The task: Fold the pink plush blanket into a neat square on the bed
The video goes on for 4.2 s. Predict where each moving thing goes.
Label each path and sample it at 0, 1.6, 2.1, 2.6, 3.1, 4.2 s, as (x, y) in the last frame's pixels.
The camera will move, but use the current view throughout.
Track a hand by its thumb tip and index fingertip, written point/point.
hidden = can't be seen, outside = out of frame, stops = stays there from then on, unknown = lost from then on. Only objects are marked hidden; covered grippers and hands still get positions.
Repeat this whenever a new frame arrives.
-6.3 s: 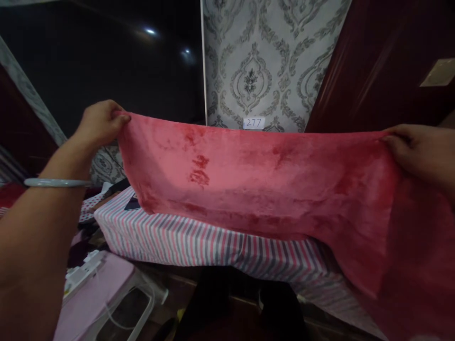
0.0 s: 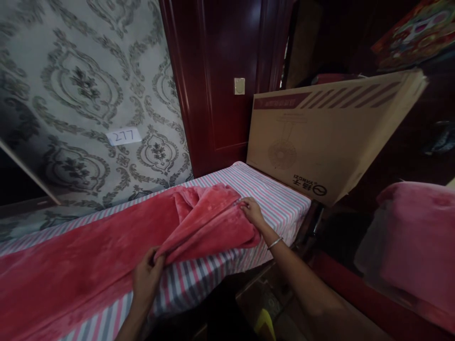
pink plush blanket: (114, 248) (142, 235) (139, 234) (131, 238) (148, 235) (149, 239)
left hand: (164, 250)/(165, 248) (219, 211)/(220, 210) (178, 234)/(184, 230) (146, 241)/(152, 236) (159, 269)/(163, 263) (162, 276)/(164, 267)
right hand: (241, 206)/(238, 204) (299, 161)/(301, 164) (296, 155)/(297, 155) unknown

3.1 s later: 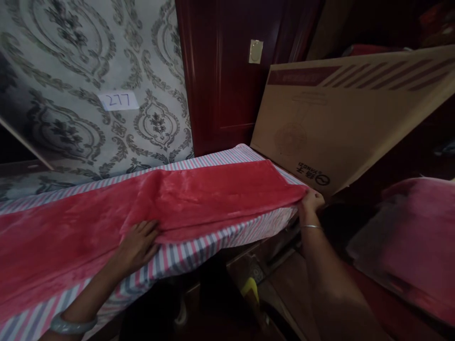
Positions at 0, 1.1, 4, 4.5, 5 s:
pink plush blanket: (146, 208) (146, 212) (140, 213) (142, 213) (135, 213)
right hand: (306, 191)/(309, 191) (307, 188)/(311, 188) (266, 181)/(267, 186) (268, 183)/(268, 188) (270, 188)/(269, 190)

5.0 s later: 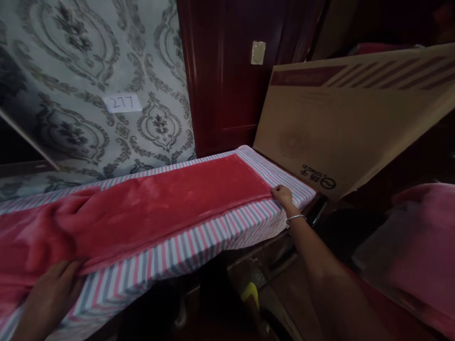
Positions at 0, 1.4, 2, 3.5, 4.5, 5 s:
left hand: (86, 271)/(99, 262) (144, 252)/(150, 245) (189, 227)/(193, 227) (138, 247)/(143, 235) (138, 246)/(143, 237) (143, 246)/(137, 236)

